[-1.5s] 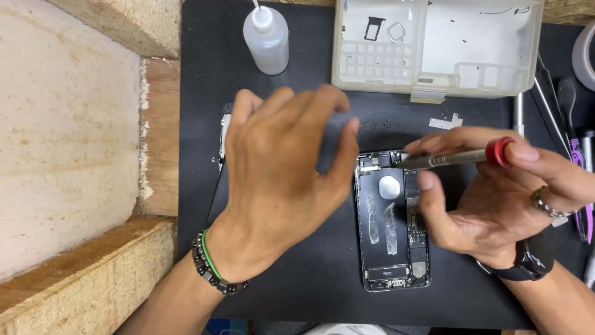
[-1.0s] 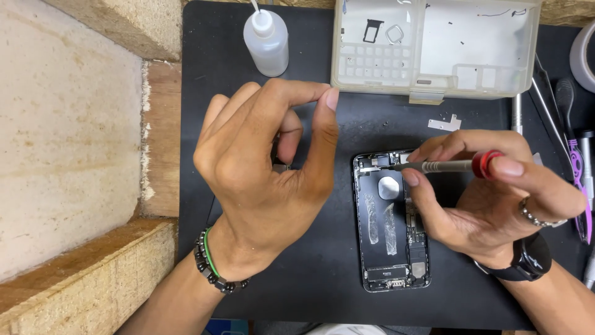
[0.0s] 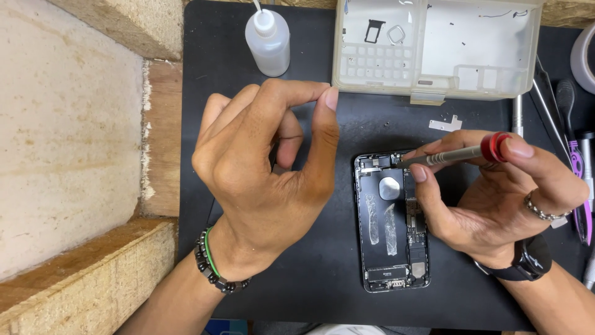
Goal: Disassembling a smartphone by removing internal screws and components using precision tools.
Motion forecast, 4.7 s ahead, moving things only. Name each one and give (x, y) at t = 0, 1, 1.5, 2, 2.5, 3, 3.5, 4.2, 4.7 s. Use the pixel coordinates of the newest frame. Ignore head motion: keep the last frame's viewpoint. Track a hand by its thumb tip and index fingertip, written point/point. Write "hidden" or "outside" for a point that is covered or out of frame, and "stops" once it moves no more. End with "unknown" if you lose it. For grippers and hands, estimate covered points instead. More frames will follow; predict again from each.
red-capped precision screwdriver: (451, 156) (469, 156) (567, 106) (537, 113) stops
blue-capped precision screwdriver: hidden hidden outside outside outside outside outside (481, 145) (460, 150)
left hand: (321, 88)/(327, 112) (330, 86)/(335, 106) (337, 90)/(334, 108) (332, 87)/(329, 100) (330, 87)/(326, 102) (332, 90)/(328, 104) (328, 99)/(332, 127) (330, 88)/(332, 106) (325, 88)/(328, 109)
right hand: (411, 157)/(500, 149) (428, 156)/(537, 149) (573, 132)/outside outside outside outside (554, 188)/outside (441, 152)/(556, 138) (421, 157)/(525, 147)

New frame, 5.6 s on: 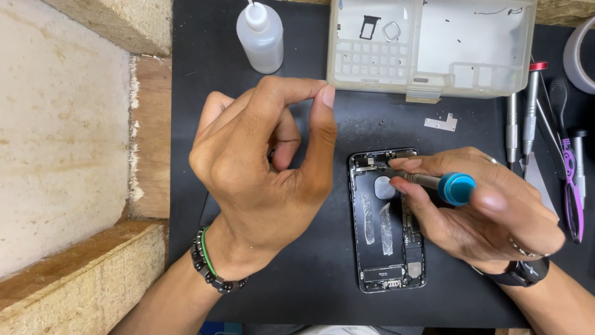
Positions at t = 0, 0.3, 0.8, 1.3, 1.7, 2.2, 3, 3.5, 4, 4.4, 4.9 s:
blue-capped precision screwdriver: (428, 181) (435, 179) (437, 173) (434, 175) (433, 175) (444, 164) (446, 162) (460, 159) (445, 137) (400, 137) (355, 145)
left hand: (318, 88)/(324, 112) (317, 88)/(325, 109) (316, 89)/(324, 111) (317, 88)/(323, 112) (317, 86)/(324, 111) (314, 88)/(323, 110) (314, 88)/(323, 110) (314, 88)/(322, 111) (327, 135)/(324, 136) (301, 248)/(298, 234) (330, 237)/(294, 193)
right hand: (397, 187)/(469, 179) (409, 189)/(475, 169) (402, 175)/(490, 166) (405, 187)/(484, 183) (398, 182)/(483, 180) (413, 168)/(498, 167) (413, 168)/(504, 160) (422, 160)/(524, 148) (412, 143)/(530, 111) (380, 142)/(466, 98) (342, 146)/(409, 104)

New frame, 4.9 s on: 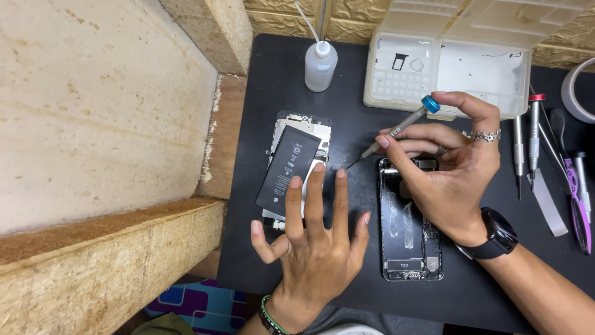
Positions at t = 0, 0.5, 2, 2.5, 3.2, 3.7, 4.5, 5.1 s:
blue-capped precision screwdriver: (394, 132) (392, 130) (438, 151) (429, 158) (434, 157) (434, 156) (416, 167) (426, 163)
left hand: (367, 211)/(341, 173) (378, 213)/(346, 169) (401, 249)/(385, 226) (403, 257)/(388, 228) stops
right hand: (382, 137)/(435, 104) (379, 137)/(431, 103) (416, 149)/(475, 133) (404, 162)/(459, 161) (415, 153)/(442, 161) (410, 157)/(474, 148) (398, 173)/(436, 169) (402, 175)/(460, 156)

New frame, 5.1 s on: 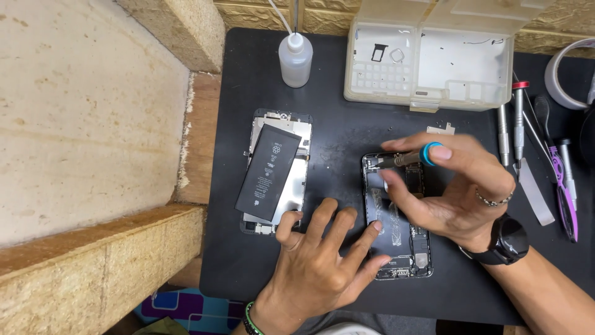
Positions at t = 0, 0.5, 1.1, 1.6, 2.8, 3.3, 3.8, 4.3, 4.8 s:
blue-capped precision screwdriver: (405, 159) (409, 155) (413, 148) (420, 146) (375, 126) (422, 104) (443, 125) (412, 147) (407, 143)
left hand: (389, 254)/(373, 227) (388, 253)/(371, 225) (391, 254)/(371, 229) (388, 254)/(367, 231) (366, 214)/(322, 160) (367, 213)/(320, 160) (349, 212)/(329, 182) (331, 211)/(328, 197) (328, 212)/(327, 198)
right hand: (382, 172)/(438, 151) (389, 155)/(445, 145) (400, 152)/(453, 133) (404, 146)/(461, 129) (366, 133)/(419, 101) (406, 108)/(475, 73) (465, 152)/(420, 148) (389, 177)/(391, 155) (387, 172)/(385, 156)

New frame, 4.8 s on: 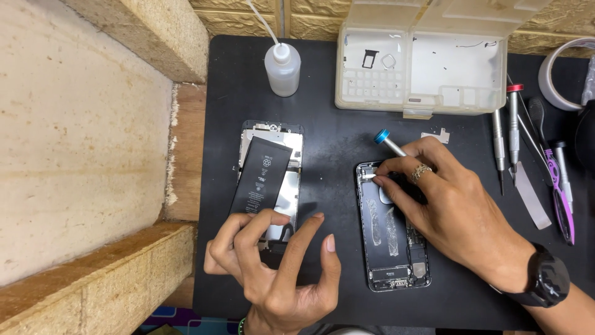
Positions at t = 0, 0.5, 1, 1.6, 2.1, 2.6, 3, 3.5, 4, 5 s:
blue-capped precision screwdriver: (403, 154) (403, 162) (403, 162) (343, 148) (346, 146) (374, 144) (502, 152) (547, 183) (541, 191) (534, 193)
small narrow silver metal bracket: (370, 176) (369, 176) (372, 177) (316, 170) stops
left hand: (323, 234)/(321, 219) (324, 233)/(322, 220) (323, 236)/(320, 220) (343, 224)/(304, 182) (344, 221)/(305, 179) (342, 232)/(314, 197) (284, 251)/(298, 238) (289, 271)/(300, 267) (346, 255)/(348, 245) (342, 256)/(346, 249)
right hand: (383, 185)/(380, 168) (383, 185)/(379, 169) (384, 181)/(387, 165) (348, 155)/(317, 151) (347, 157)/(315, 148) (359, 165)/(341, 148) (508, 160)/(540, 129) (536, 187)/outside (514, 189)/outside (512, 187)/(568, 173)

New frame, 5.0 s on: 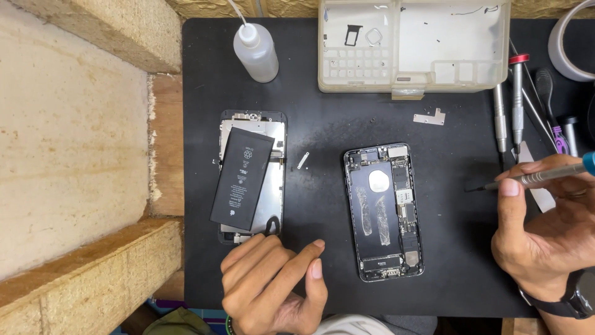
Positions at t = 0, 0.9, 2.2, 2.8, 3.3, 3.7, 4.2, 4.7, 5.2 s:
red-capped precision screwdriver: (518, 106) (518, 106) (518, 106) (518, 106) (518, 106) (518, 106) (518, 106) (518, 96) (545, 78)
blue-capped precision screwdriver: (535, 178) (537, 178) (538, 175) (529, 164) (491, 165) (486, 165) (486, 173) stops
right hand: (511, 171)/(573, 154) (510, 172)/(575, 151) (505, 169)/(567, 160) (511, 168)/(569, 125) (482, 152)/(526, 122) (488, 153)/(535, 125) (554, 133)/(580, 111) (524, 99)/(551, 57) (543, 88)/outside

